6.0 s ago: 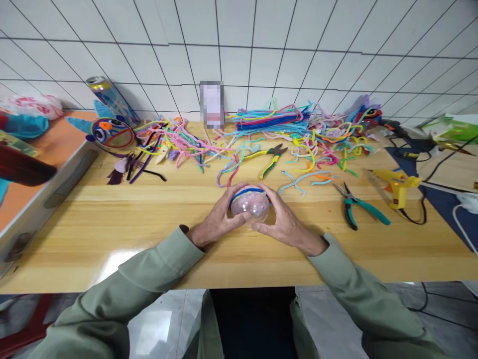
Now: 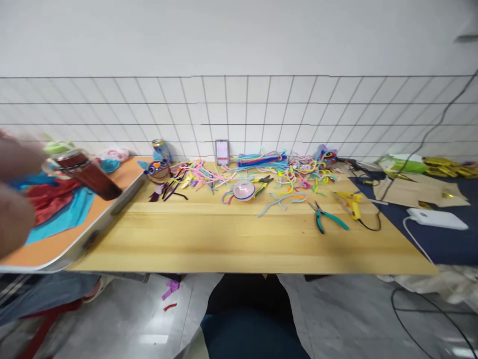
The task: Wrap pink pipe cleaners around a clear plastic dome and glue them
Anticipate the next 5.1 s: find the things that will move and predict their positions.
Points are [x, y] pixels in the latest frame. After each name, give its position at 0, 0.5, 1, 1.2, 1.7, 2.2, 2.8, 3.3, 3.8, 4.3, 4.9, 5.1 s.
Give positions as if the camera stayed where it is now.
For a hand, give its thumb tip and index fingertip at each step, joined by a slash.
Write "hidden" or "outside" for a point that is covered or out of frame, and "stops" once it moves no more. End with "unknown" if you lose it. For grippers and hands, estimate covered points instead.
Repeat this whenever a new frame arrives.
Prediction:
clear plastic dome with pink and blue pipe cleaners: [243, 189] [243, 189] [243, 189] [243, 189] [248, 200] [248, 203] [249, 203] [241, 195] [246, 195] [256, 190] stops

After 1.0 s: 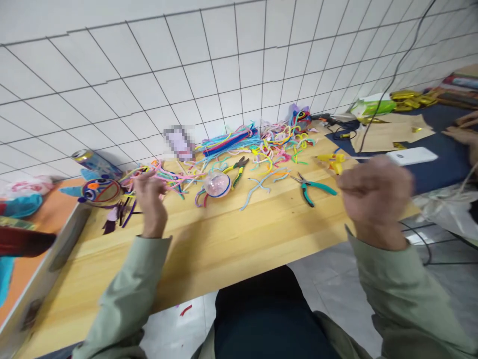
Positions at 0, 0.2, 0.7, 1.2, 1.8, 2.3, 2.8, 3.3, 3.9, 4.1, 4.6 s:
clear plastic dome with pink and blue pipe cleaners: [217, 184] [217, 184] [225, 195] [226, 199] [227, 199] [215, 193] [221, 190] [231, 180] [235, 177] stops
yellow-handled pliers: [239, 168] [239, 168] [239, 168] [239, 168] [239, 168] [238, 168] [233, 175] [228, 170] stops
left hand: [157, 177]/[152, 175] [207, 186]/[200, 180] [226, 209]/[211, 187] [233, 217]/[216, 188] [208, 198]/[213, 197] [218, 203]/[204, 185] [222, 200]/[211, 182] [235, 187]/[226, 170] [237, 189]/[227, 169] stops
right hand: [361, 160]/[361, 190] [258, 170]/[262, 182] [234, 200]/[234, 187] [234, 205]/[234, 189] [235, 205]/[233, 187] [239, 177]/[243, 174] [239, 184]/[239, 179] [238, 175]/[237, 169] [239, 182]/[239, 167] [237, 186]/[238, 167] [236, 187]/[237, 166]

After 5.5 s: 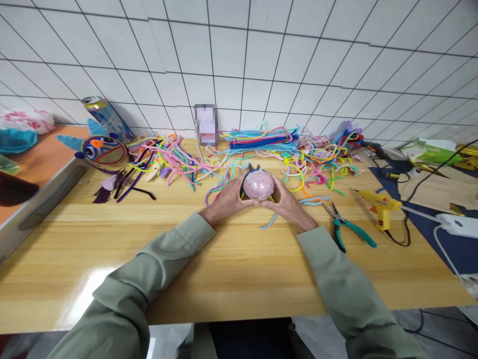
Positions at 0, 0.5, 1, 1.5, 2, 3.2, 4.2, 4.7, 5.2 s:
left hand: [261, 204]/[253, 170] [260, 202]/[253, 169] [259, 199]/[252, 168] [260, 198]/[253, 166] [259, 198]/[252, 166] [257, 198]/[251, 167] [248, 206]/[245, 209] [263, 225]/[264, 222] [262, 223]/[258, 230]

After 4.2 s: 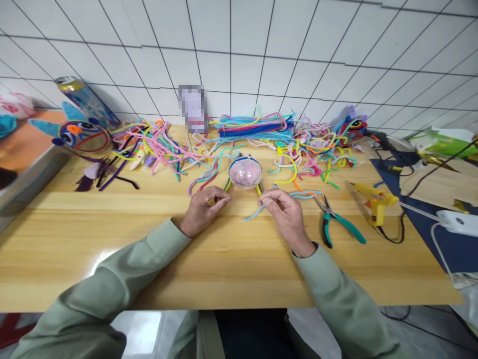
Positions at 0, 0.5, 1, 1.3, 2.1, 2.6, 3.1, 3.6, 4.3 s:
left hand: [230, 198]/[229, 201] [243, 218]/[245, 215] [241, 216]/[238, 223] [239, 212]/[236, 219] [242, 216]/[240, 217] [242, 220]/[240, 220] [243, 221]/[242, 222] stops
right hand: [263, 198]/[260, 201] [245, 211]/[249, 212] [239, 218]/[246, 218] [240, 219]/[246, 218] [241, 213]/[243, 214] [244, 216]/[245, 223] [246, 218]/[245, 224] stops

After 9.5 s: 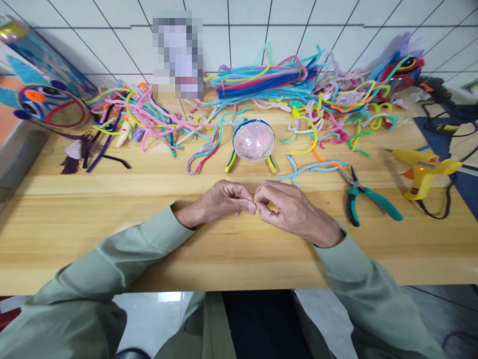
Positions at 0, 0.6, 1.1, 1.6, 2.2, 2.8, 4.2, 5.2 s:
left hand: [262, 211]/[251, 210] [262, 210]/[250, 211] [261, 208]/[251, 209] [263, 211]/[252, 213] [257, 208]/[253, 208] [256, 208]/[254, 207] [254, 206]/[254, 206] [254, 204]/[255, 203]
right hand: [261, 200]/[262, 211] [257, 200]/[259, 207] [257, 200]/[259, 204] [262, 197]/[262, 203] [257, 202]/[258, 204] [260, 203]/[257, 202] [259, 198]/[257, 192] [259, 202]/[255, 195]

